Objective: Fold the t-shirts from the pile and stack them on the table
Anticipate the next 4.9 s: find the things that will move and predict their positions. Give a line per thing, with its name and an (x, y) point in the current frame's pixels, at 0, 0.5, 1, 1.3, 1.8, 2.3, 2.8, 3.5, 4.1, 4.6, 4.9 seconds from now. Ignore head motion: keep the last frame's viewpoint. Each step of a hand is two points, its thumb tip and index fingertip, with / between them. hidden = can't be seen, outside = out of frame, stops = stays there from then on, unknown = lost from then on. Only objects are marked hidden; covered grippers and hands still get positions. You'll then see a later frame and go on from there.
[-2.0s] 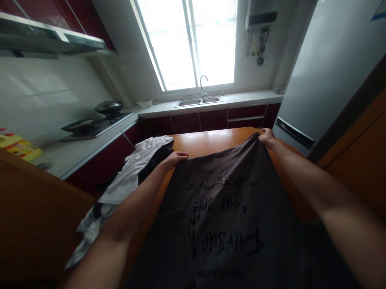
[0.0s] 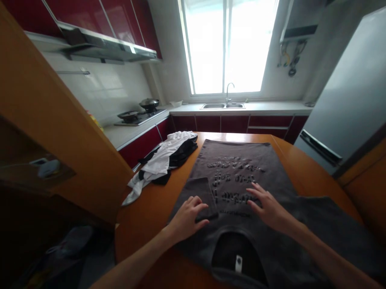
left hand: (207, 220)/(209, 207) (153, 188)/(156, 183) (193, 252)/(197, 246) (206, 276)/(213, 263) (206, 263)/(214, 259) (203, 278)/(212, 269) (184, 221)/(188, 207) (228, 218)/(233, 205) (234, 260)/(244, 249) (239, 270)/(244, 270) (235, 252)/(243, 250)
right hand: (248, 200)/(244, 190) (233, 215)/(229, 205) (241, 228)/(235, 223) (266, 266)/(261, 261) (273, 286)/(267, 283) outside/(264, 278) (285, 245)/(289, 228) (264, 241)/(263, 220) (266, 243)/(266, 223) (266, 243)/(266, 224) (271, 244)/(268, 225)

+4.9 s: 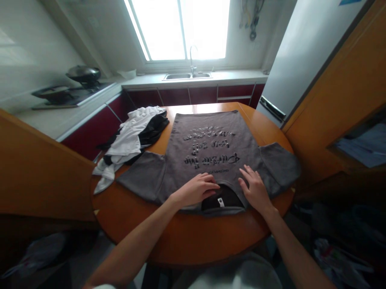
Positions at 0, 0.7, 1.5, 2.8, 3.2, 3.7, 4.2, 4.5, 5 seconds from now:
left hand: (216, 191)/(222, 189) (197, 225)/(204, 214) (172, 215)/(179, 206) (120, 184)/(119, 179) (122, 185)/(122, 176) (121, 184)/(118, 176) (110, 183)/(106, 179) (112, 185)/(112, 182) (113, 185)/(112, 183)
right hand: (240, 180)/(238, 170) (239, 206)/(229, 193) (174, 163)/(168, 155) (167, 156)/(167, 148) (169, 157)/(168, 149) (169, 157)/(168, 151) (168, 157)/(168, 150) (168, 154)/(166, 148) (165, 159)/(166, 148)

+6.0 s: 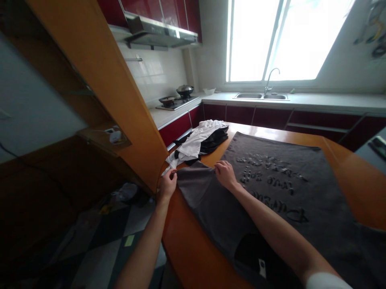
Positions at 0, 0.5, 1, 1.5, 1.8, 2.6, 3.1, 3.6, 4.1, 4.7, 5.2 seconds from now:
left hand: (176, 173)/(177, 170) (176, 174)/(178, 171) (177, 175)/(177, 170) (178, 173)/(178, 168) (206, 176)/(208, 172) (239, 203)/(245, 198) (238, 205)/(248, 200) (242, 208)/(248, 203) (218, 177)/(223, 171) (218, 182)/(222, 172) (216, 183)/(223, 172)
right hand: (217, 168)/(213, 166) (204, 162)/(202, 162) (200, 163)/(199, 162) (206, 159)/(203, 157) (219, 162)/(218, 161) (230, 170)/(230, 169) (232, 170)/(230, 164) (234, 171)/(230, 169) (235, 172)/(231, 167) (236, 170)/(233, 166) (239, 168)/(234, 165)

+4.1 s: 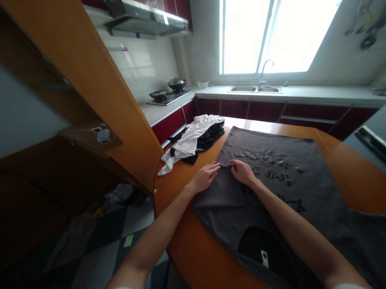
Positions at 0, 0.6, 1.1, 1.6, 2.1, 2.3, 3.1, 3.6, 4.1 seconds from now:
left hand: (217, 173)/(221, 167) (217, 178)/(221, 168) (214, 179)/(221, 167) (221, 183)/(224, 169) (222, 190)/(226, 174) (221, 195)/(226, 180) (217, 195)/(222, 182) (237, 203)/(238, 202) (236, 200)/(240, 198)

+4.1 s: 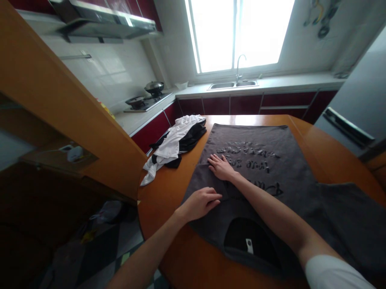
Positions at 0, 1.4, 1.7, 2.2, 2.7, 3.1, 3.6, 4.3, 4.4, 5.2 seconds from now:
dark gray t-shirt with black lettering: (249, 181) (247, 178) (243, 178) (243, 174) (244, 173) (251, 175) (248, 175) (251, 175) stops
left hand: (219, 198)/(223, 195) (207, 174)/(207, 165) (210, 174)/(211, 164) (226, 197)/(234, 186) (226, 199)/(237, 189) (229, 197)/(239, 186) (227, 196)/(236, 186) (231, 200)/(239, 193) (238, 207)/(248, 200) (272, 206)/(276, 208)
right hand: (209, 166)/(207, 159) (209, 200)/(212, 180) (226, 219)/(229, 195) (377, 248)/(364, 233) outside outside (289, 233)/(280, 216) (359, 240)/(357, 216) outside (360, 267)/(350, 239)

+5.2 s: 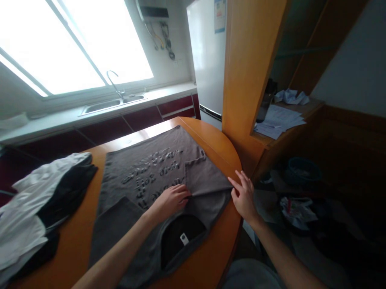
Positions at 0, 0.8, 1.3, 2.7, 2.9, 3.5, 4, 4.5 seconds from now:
left hand: (187, 197)/(192, 196) (213, 162)/(207, 153) (212, 162)/(208, 153) (123, 226)/(119, 212) (128, 228)/(123, 214) (150, 231)/(148, 211) unknown
right hand: (235, 189)/(228, 178) (232, 192)/(225, 181) (232, 192)/(227, 179) (199, 164)/(203, 154) (186, 182)/(187, 169) (184, 189)/(184, 175) unknown

